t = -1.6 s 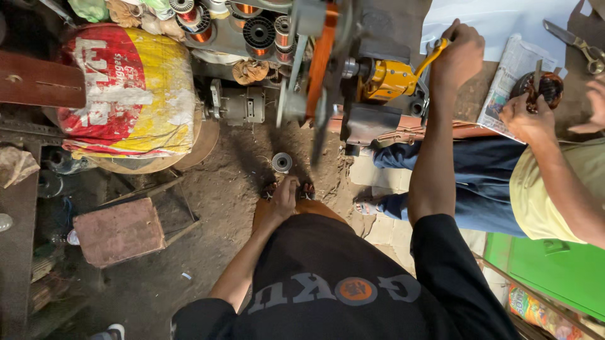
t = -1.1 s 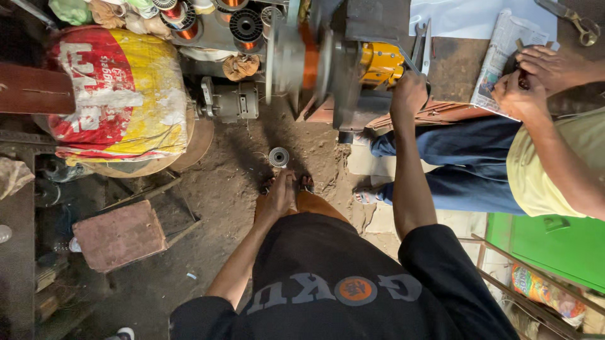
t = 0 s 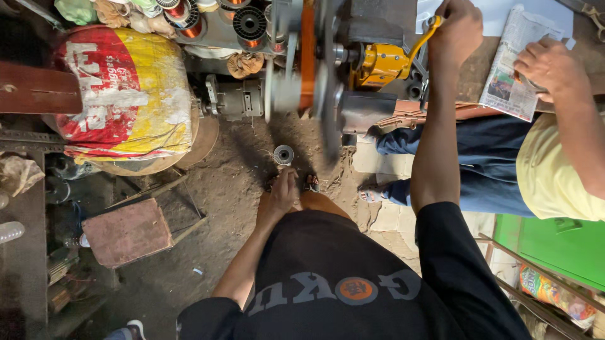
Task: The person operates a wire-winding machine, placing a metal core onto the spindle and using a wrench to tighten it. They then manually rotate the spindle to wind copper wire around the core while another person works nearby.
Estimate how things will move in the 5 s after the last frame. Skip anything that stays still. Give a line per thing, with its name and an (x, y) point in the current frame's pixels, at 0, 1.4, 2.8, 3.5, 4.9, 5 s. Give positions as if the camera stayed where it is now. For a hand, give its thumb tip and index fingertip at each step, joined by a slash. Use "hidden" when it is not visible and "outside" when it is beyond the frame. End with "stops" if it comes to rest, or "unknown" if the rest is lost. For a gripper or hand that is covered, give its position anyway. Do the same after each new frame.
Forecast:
yellow crank handle: (425, 36) (429, 48) (431, 55) (405, 94) (409, 63) (406, 67)
metal winding frame with copper coil: (306, 55) (308, 47) (311, 55) hidden (312, 49) (319, 38)
right hand: (442, 9)/(442, 19) outside/(466, 23) (470, 12)/(462, 35) (415, 93)/(412, 98) (411, 49)/(413, 49) (404, 66)/(407, 63)

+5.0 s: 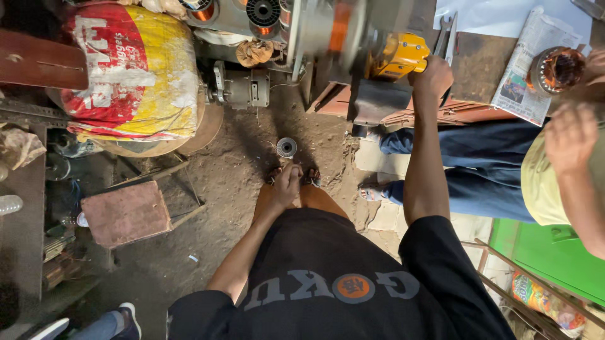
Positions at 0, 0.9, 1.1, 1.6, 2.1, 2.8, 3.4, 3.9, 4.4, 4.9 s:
yellow crank handle: (420, 65) (450, 53) (444, 38) (413, 71) (434, 89) (434, 40) (423, 94) (450, 59) (424, 66) (418, 91)
metal winding frame with copper coil: (335, 30) (335, 35) (327, 34) (323, 41) (327, 35) (338, 36) (329, 30) (326, 48) (336, 30) (321, 25)
right hand: (417, 65)/(421, 62) (496, 16)/(486, 40) (466, 10)/(462, 15) (417, 77)/(415, 76) (466, 78)/(461, 98) (444, 32)/(442, 33) (448, 99)/(440, 111) (486, 23)/(482, 39) (424, 58)/(427, 59) (434, 94)/(432, 107)

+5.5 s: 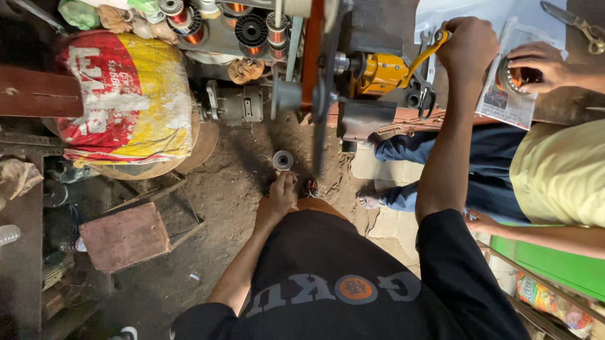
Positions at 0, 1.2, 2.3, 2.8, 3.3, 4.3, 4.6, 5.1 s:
yellow crank handle: (425, 54) (412, 102) (398, 69) (422, 86) (404, 59) (419, 48) (400, 66) (411, 90)
metal winding frame with copper coil: (310, 53) (311, 61) (307, 41) (307, 60) (315, 57) (310, 53) (310, 47) (306, 47)
left hand: (289, 175)/(294, 177) (287, 179)/(291, 181) (288, 185)/(291, 186) stops
right hand: (446, 34)/(450, 25) (448, 90)/(438, 105) (402, 86)/(399, 84) (464, 58)/(456, 79) (410, 48)/(410, 47) (436, 23)/(433, 27) (397, 62)/(400, 63) (450, 68)/(440, 95)

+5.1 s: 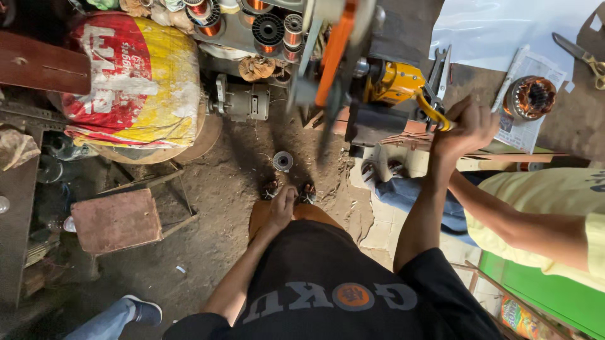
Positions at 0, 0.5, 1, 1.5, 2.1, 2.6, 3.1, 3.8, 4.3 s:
yellow crank handle: (431, 110) (431, 66) (418, 110) (442, 68) (413, 96) (440, 85) (418, 81) (441, 85) (415, 84)
metal winding frame with copper coil: (333, 55) (341, 55) (330, 55) (337, 69) (331, 50) (340, 64) (331, 49) (341, 47) (331, 49)
right hand: (473, 94)/(460, 119) (445, 50)/(441, 53) (429, 113)/(427, 127) (476, 30)/(467, 49) (417, 107)/(415, 109) (490, 52)/(480, 76) (415, 80)/(418, 81) (489, 54)/(478, 76) (416, 79)/(420, 76)

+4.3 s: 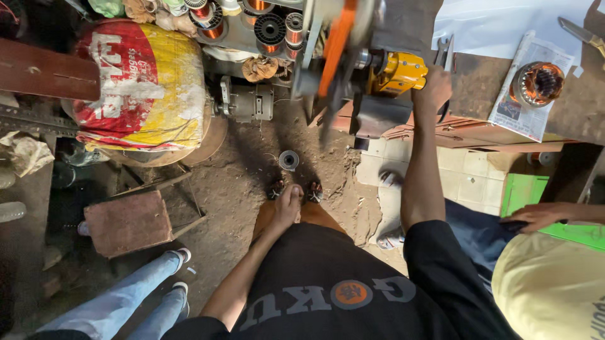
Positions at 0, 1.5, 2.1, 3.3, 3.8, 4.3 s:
yellow crank handle: (420, 81) (423, 79) (426, 105) (414, 84) (434, 108) (441, 69)
metal winding frame with copper coil: (335, 47) (333, 46) (339, 38) (325, 50) (333, 61) (336, 87)
left hand: (296, 187)/(300, 191) (300, 183)/(304, 187) (297, 178)/(302, 181) (300, 176)/(304, 180) (301, 178)/(305, 181) (300, 184)/(304, 185)
right hand: (421, 76)/(425, 73) (420, 72)/(429, 75) (440, 109)/(440, 121) (419, 100)/(415, 95) (456, 104)/(454, 118) (462, 50)/(461, 47)

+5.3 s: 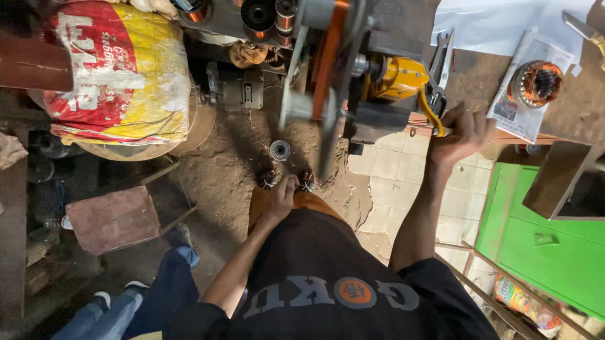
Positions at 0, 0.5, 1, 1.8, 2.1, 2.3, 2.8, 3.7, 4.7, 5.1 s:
yellow crank handle: (430, 113) (441, 57) (408, 77) (445, 78) (433, 49) (419, 69) (421, 104) (426, 64) (415, 111) (426, 114)
metal winding frame with copper coil: (325, 59) (325, 57) (321, 34) (328, 50) (324, 50) (323, 46) (334, 35) (325, 53) (322, 54) (321, 58)
right hand: (462, 105)/(451, 127) (466, 23)/(464, 38) (410, 83)/(410, 82) (489, 36)/(479, 61) (444, 29)/(444, 33) (417, 62)/(422, 58) (439, 105)/(436, 119) (435, 55)/(434, 53) (418, 125)/(422, 127) (430, 136)/(460, 126)

